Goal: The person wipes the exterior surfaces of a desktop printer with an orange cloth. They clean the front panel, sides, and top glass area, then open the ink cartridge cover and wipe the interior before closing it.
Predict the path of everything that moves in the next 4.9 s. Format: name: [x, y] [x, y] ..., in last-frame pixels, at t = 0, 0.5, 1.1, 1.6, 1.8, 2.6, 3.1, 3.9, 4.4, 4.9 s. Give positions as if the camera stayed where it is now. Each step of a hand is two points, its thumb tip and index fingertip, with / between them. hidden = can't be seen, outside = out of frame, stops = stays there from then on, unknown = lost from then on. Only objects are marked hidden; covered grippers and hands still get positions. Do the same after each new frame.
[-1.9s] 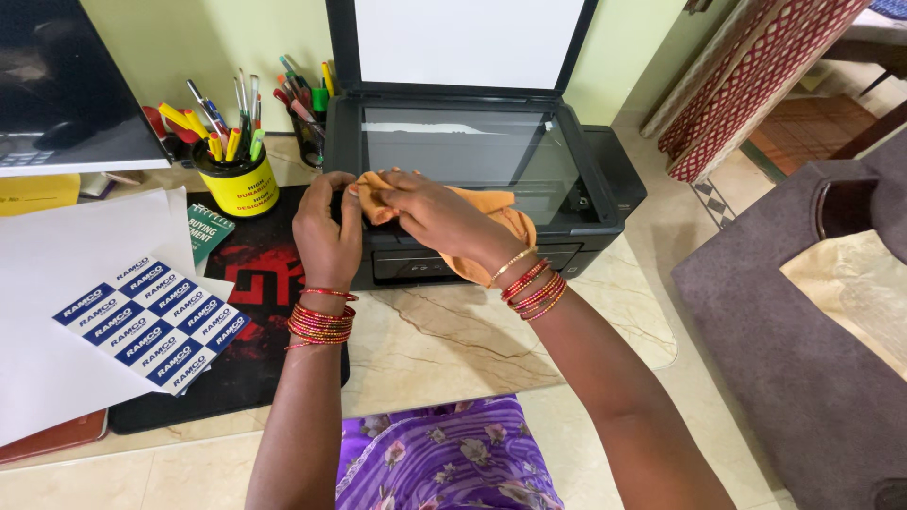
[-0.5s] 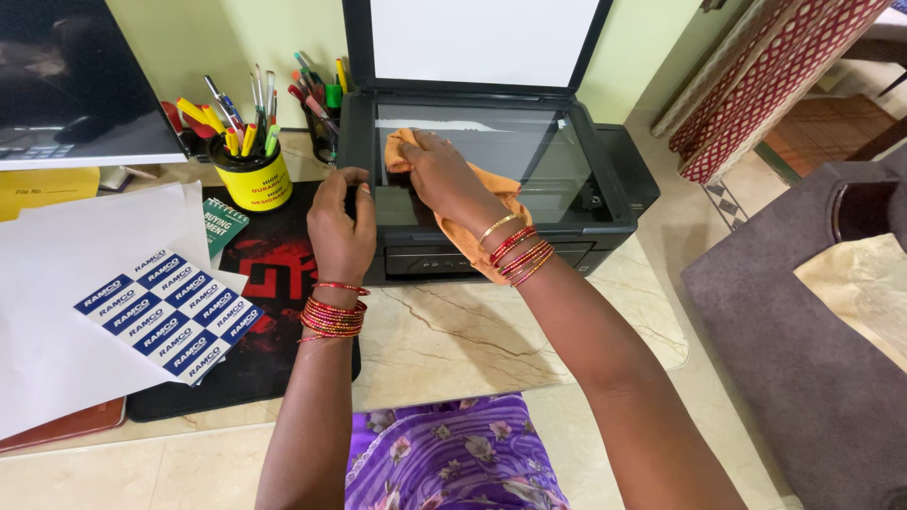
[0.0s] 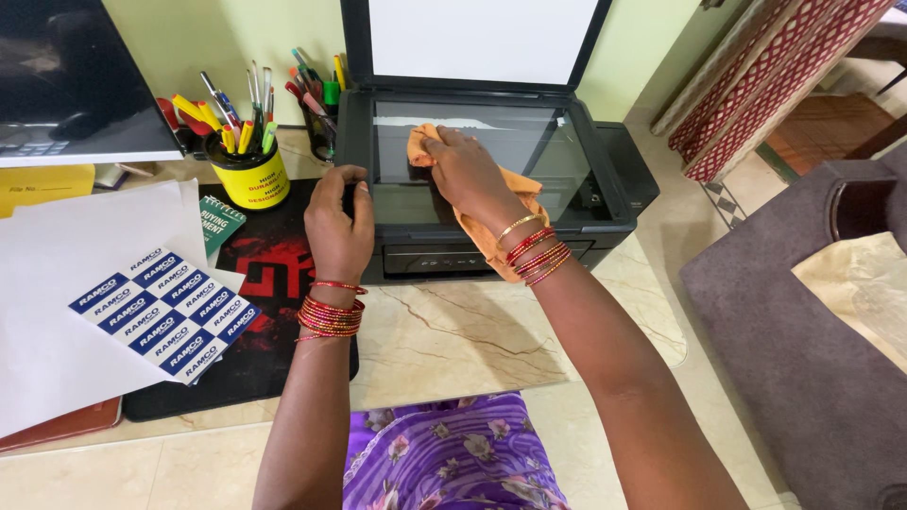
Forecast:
orange cloth: [503, 191] [514, 192] [532, 194] [532, 197] [550, 194] [584, 197] [567, 220] [571, 256] [581, 253] [498, 253]
right hand: [438, 163]/[427, 141] [444, 163]/[436, 142] [462, 159]/[456, 137] [469, 172]/[459, 149] [486, 156]/[479, 136] [528, 157]/[527, 140] [553, 151]/[552, 143] [574, 210]/[571, 185] [590, 223]/[583, 198] [465, 253]/[456, 219]

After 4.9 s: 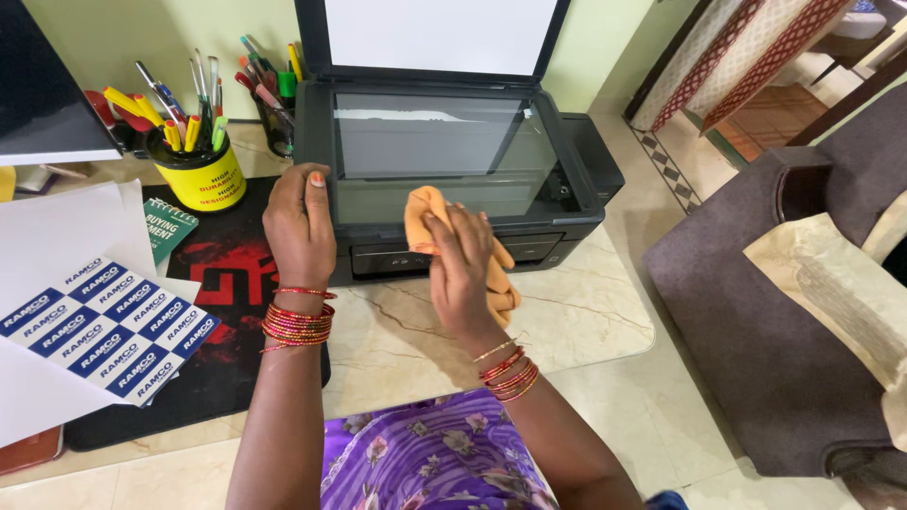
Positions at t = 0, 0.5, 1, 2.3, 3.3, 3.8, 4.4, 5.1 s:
orange cloth: [475, 248] [411, 261] [426, 262] [413, 260] [382, 289] [407, 298] [411, 300] [458, 278]
left hand: [313, 173]/[321, 173] [278, 178]/[317, 173] [246, 184]/[312, 175] [219, 181]/[291, 173] [209, 180]/[282, 170] [223, 176]/[288, 171] [304, 177]/[312, 179] [308, 176]/[313, 177]
right hand: [441, 249]/[430, 214] [373, 273]/[352, 255] [357, 260]/[332, 229] [324, 254]/[317, 225] [306, 228]/[312, 210] [365, 248]/[360, 217] [367, 250]/[362, 222] [395, 248]/[394, 217]

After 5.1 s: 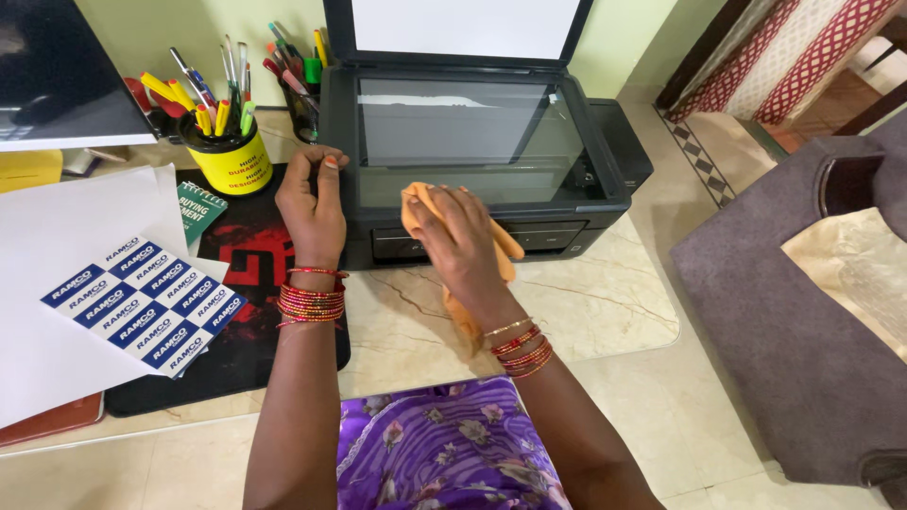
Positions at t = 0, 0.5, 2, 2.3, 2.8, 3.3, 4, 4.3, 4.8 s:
orange cloth: [475, 262] [482, 273] [566, 268] [564, 265] [566, 265] [569, 257] [555, 280] [560, 275] [552, 277]
right hand: [413, 230]/[412, 199] [455, 230]/[456, 199] [584, 212]/[587, 193] [581, 219]/[583, 194] [599, 205]/[607, 178] [636, 195]/[634, 177] [609, 226]/[617, 229] [608, 219]/[617, 224] [598, 222]/[606, 229]

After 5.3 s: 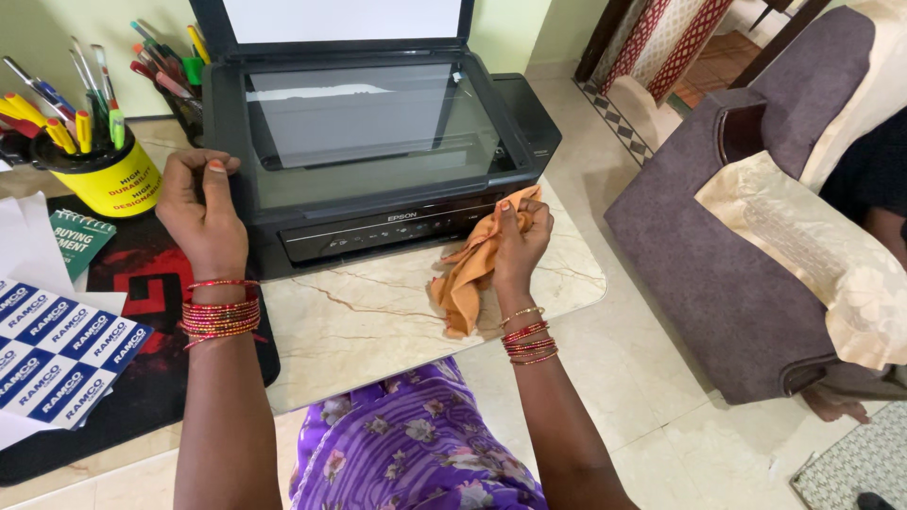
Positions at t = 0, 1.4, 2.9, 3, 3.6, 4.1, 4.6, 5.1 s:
orange cloth: [476, 264] [460, 270] [464, 271] [465, 271] [477, 266] [478, 266] [501, 268] [501, 266]
right hand: [505, 202]/[514, 208] [483, 220]/[494, 198] [493, 220]/[500, 200] [493, 222]/[499, 203] [520, 214]/[526, 197] [525, 215]/[529, 199] [533, 198]/[530, 185] [534, 195]/[527, 184]

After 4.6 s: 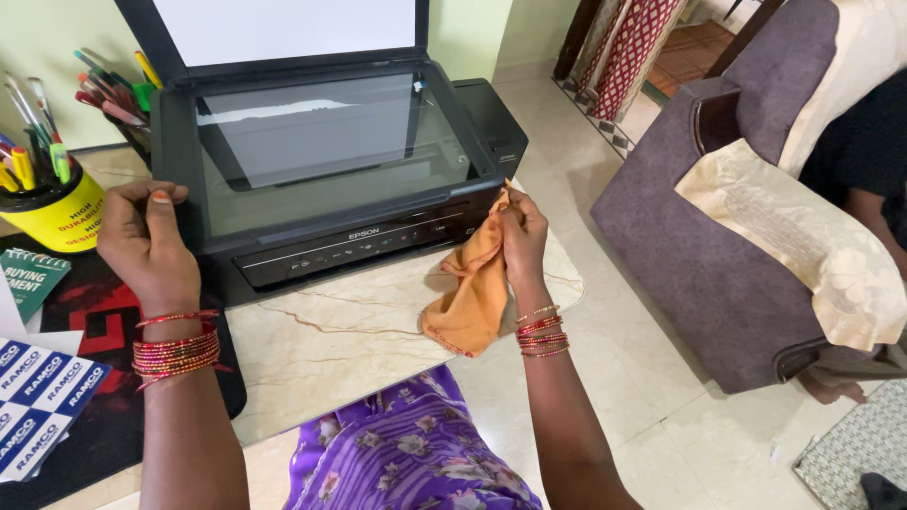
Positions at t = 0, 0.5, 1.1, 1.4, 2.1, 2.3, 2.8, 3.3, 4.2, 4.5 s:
orange cloth: [476, 280] [477, 278] [484, 283] [503, 243] [514, 219] [513, 212] [520, 206] [543, 153] [535, 145] [533, 140]
left hand: [157, 196]/[169, 199] [155, 200]/[159, 190] [487, 232]/[491, 213] [491, 236]/[493, 202] [479, 239]/[494, 201] [480, 240]/[495, 202] [478, 241]/[496, 202] [483, 236]/[497, 198] stops
right hand: [503, 207]/[499, 194] [505, 203]/[497, 193] [495, 194]/[482, 178] [520, 171]/[523, 152] [509, 148]/[506, 134] [508, 128]/[502, 117] [503, 124]/[500, 118] [483, 132]/[477, 120] [478, 100]/[477, 91] [472, 103]/[466, 92]

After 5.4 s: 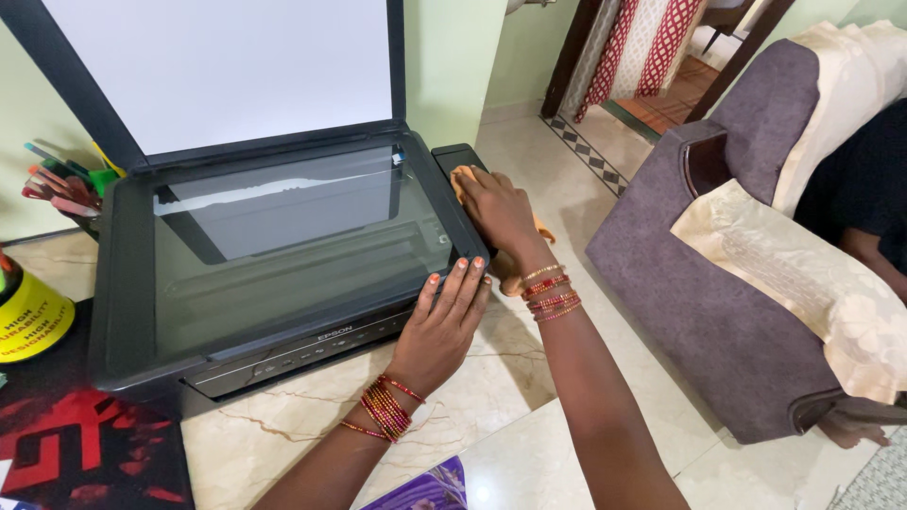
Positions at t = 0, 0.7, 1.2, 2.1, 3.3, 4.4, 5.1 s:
orange cloth: [510, 241] [509, 189] [528, 218] [510, 258] [506, 248] [514, 277] [511, 277]
right hand: [465, 196]/[462, 178] [438, 162]/[437, 145] [458, 194]/[450, 172] [485, 162]/[486, 166] [502, 186]/[487, 172] [473, 229]/[476, 195] [465, 204]/[479, 184]

